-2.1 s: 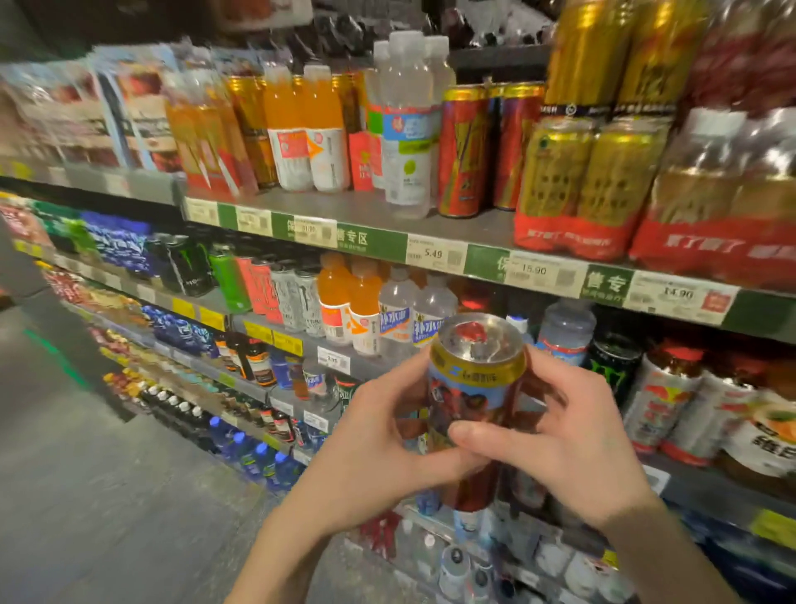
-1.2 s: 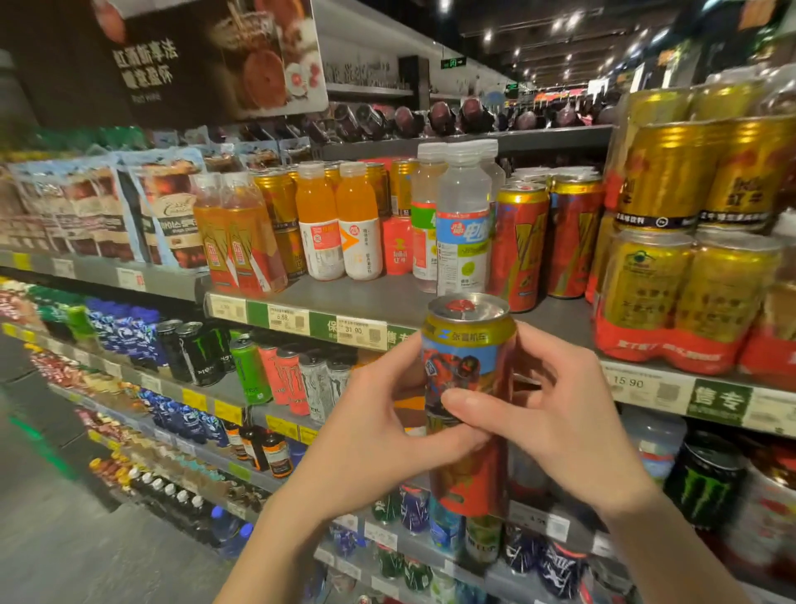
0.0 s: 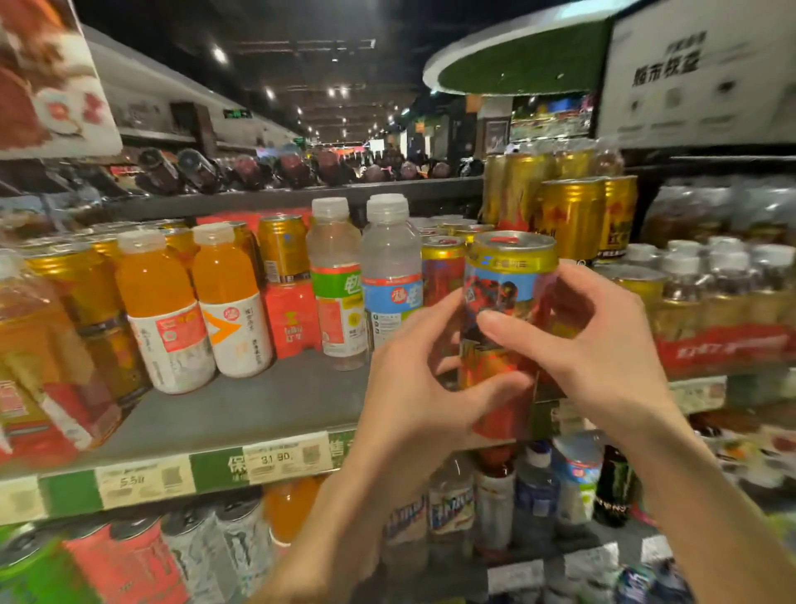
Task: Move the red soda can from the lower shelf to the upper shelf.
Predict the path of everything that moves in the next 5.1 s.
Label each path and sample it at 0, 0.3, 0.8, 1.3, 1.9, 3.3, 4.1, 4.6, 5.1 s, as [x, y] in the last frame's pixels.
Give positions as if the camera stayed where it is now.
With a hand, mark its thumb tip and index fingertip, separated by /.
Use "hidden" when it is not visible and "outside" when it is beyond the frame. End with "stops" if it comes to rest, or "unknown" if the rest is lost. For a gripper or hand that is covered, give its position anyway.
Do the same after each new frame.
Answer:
red can with gold top and blue picture band: [504, 334] [502, 308] [501, 308] [490, 303] stops
orange drink bottle with white and red label: [164, 313] [164, 313] [164, 313] [164, 313] [164, 313] [164, 313] [165, 316] [207, 354] [277, 494]
left hand: [528, 377]/[494, 285] [520, 340]/[487, 266] [527, 321]/[474, 280] [514, 326]/[477, 282] [505, 314]/[499, 321] [139, 440]/[122, 410] [147, 409]/[133, 386] [193, 444]/[135, 365] [281, 586]/[243, 483]
right hand: [483, 320]/[500, 281] [493, 299]/[533, 221] [514, 293]/[525, 247] [509, 291]/[515, 252] [531, 278]/[527, 269] [145, 383]/[162, 328] [106, 326]/[144, 254] [111, 420]/[171, 304] [169, 593]/[246, 423]

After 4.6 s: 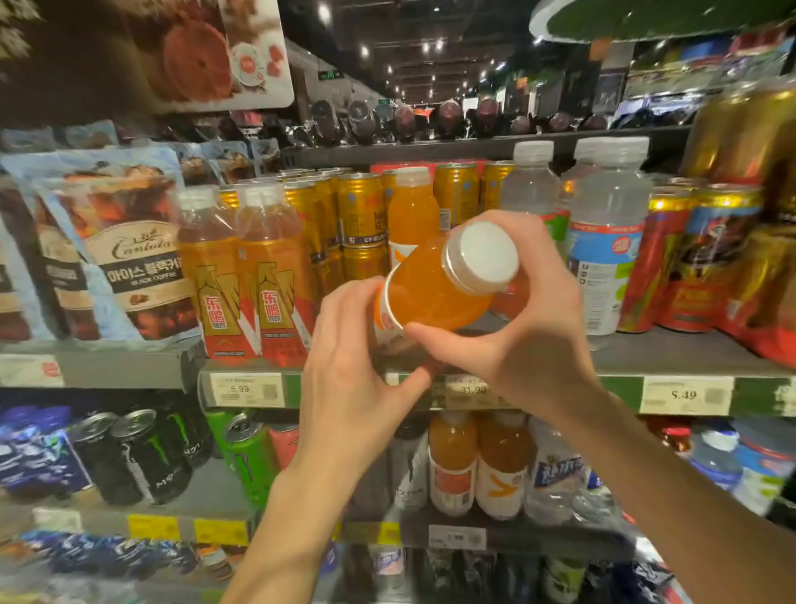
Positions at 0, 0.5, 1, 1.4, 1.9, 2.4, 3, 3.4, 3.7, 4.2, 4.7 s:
orange drink bottle with white and red label: [438, 284] [534, 413] [631, 521] [665, 529] [672, 519] [672, 521] [577, 473] [565, 468] [552, 464] [552, 457] [552, 457]
clear bottle with blue and white label: [555, 473] [555, 473] [555, 473] [566, 455] [573, 471] [587, 501] [506, 538] [507, 540] [502, 538] [518, 542] [642, 572]
left hand: [423, 363]/[385, 286] [545, 494]/[496, 400] [565, 501]/[559, 481] [573, 468]/[552, 434] [598, 509]/[567, 440] [618, 519]/[584, 447] [532, 583]/[502, 483] [541, 590]/[496, 482] [536, 574]/[493, 476] [560, 575]/[510, 474] outside/[641, 498]
right hand: [406, 326]/[465, 227] [530, 469]/[599, 334] [642, 546]/[655, 454] [680, 552]/[677, 464] [678, 539]/[695, 461] [675, 536]/[686, 455] [560, 487]/[590, 422] [546, 478]/[578, 426] [548, 461]/[567, 416] [563, 495]/[568, 445] outside/[638, 514]

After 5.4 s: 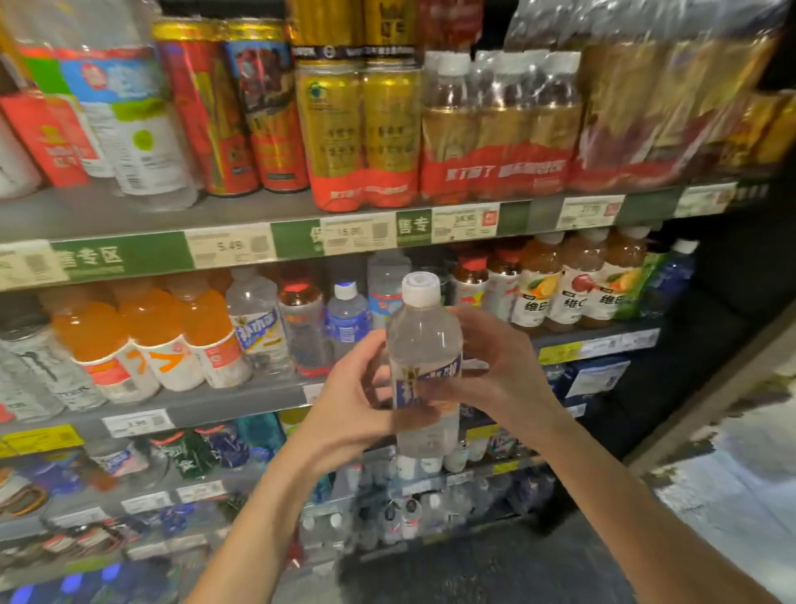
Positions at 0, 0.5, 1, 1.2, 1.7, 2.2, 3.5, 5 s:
clear bottle with blue and white label: [424, 365] [490, 340] [584, 314] [635, 311] [691, 306] [751, 291] [732, 287] [753, 296]
green drink can: [638, 284] [638, 284] [638, 284] [638, 284] [638, 284] [638, 284] [673, 305] [683, 283]
left hand: [432, 416]/[420, 337] [491, 389]/[481, 316] [587, 347]/[571, 287] [644, 336]/[617, 284] [692, 335]/[658, 282] [668, 285]/[666, 254] [711, 307]/[678, 268] [692, 295]/[683, 240]
right hand: [410, 391]/[428, 317] [484, 358]/[493, 293] [572, 340]/[580, 284] [622, 341]/[631, 279] [686, 330]/[694, 268] [727, 304]/[764, 262] [715, 299]/[743, 263] [735, 312]/[764, 275]

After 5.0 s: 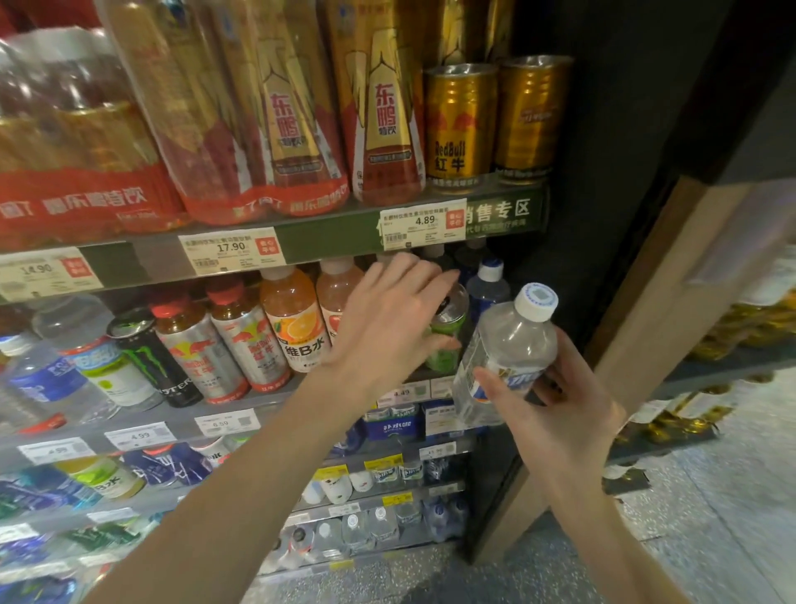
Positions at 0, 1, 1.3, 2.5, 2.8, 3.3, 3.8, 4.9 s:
clear bottle with blue and white label: [505, 356] [494, 347] [481, 346] [458, 357] [426, 343] [379, 334] [353, 320] [348, 318]
pink vitamin C drink bottle with cherry label: [338, 299] [338, 299] [338, 299] [349, 327] [341, 334] [225, 387] [122, 437] [197, 383]
left hand: [452, 347]/[441, 273] [459, 307]/[438, 253] [412, 290]/[407, 247] [354, 291]/[353, 269] [354, 328]/[355, 285] [239, 349]/[207, 307] [136, 402]/[114, 350] [216, 352]/[194, 296]
right hand: [477, 379]/[525, 325] [468, 364]/[511, 313] [453, 367]/[494, 314] [431, 376]/[468, 322] [396, 364]/[435, 307] [346, 353]/[382, 300] [311, 339]/[365, 295] [323, 349]/[348, 305]

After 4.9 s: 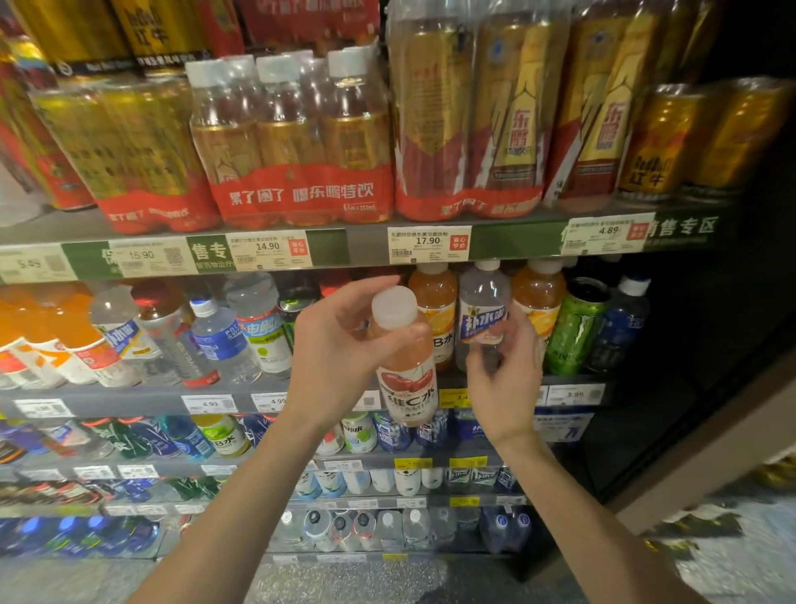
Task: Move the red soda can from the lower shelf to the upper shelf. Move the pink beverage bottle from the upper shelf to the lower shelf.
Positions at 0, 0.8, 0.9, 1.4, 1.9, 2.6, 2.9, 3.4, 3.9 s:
pink vitamin C drink bottle with cherry label: [403, 357] [398, 402] [373, 412] [187, 475] [181, 494] [289, 500] [309, 486] [326, 475] [354, 480]
left hand: [423, 333]/[400, 281] [398, 433]/[386, 377] [366, 443]/[363, 391] [136, 526]/[164, 461] [135, 546]/[163, 479] [265, 522]/[278, 485] [283, 498]/[299, 484] [301, 495]/[313, 473] [311, 472]/[322, 453]
right hand: [469, 342]/[497, 304] [377, 442]/[400, 371] [349, 451]/[370, 381] [125, 531]/[161, 452] [135, 540]/[154, 466] [248, 539]/[269, 492] [278, 518]/[291, 478] [294, 510]/[303, 484] [323, 521]/[327, 495]

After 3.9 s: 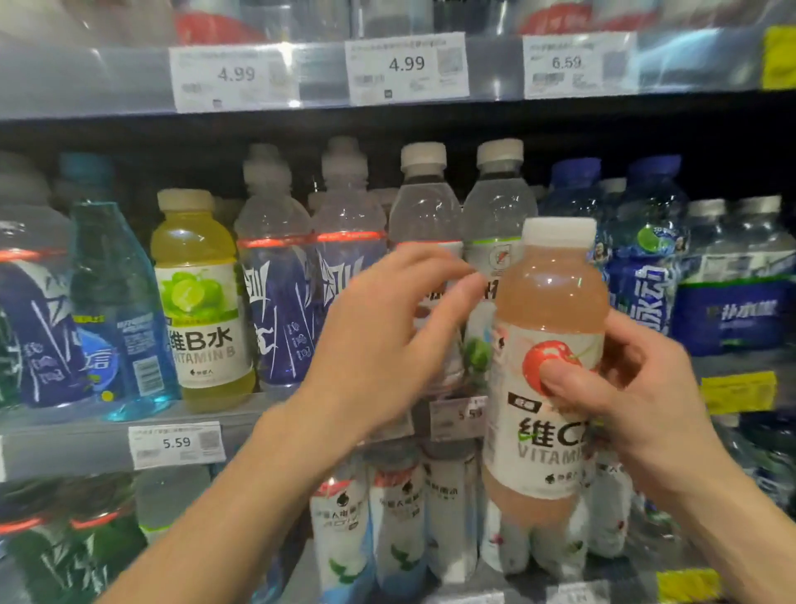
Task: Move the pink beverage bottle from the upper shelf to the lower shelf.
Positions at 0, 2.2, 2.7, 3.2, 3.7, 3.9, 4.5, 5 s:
pink vitamin C drink bottle with cherry label: [546, 371] [495, 280] [497, 257] stops
clear bottle with green and white lime label: [496, 243] hidden hidden [436, 450] [396, 244] [349, 14] hidden hidden
right hand: [546, 396]/[538, 318] [470, 272]/[517, 266] [467, 356]/[469, 313] [406, 511]/[422, 387] [346, 326]/[371, 217] outside unknown

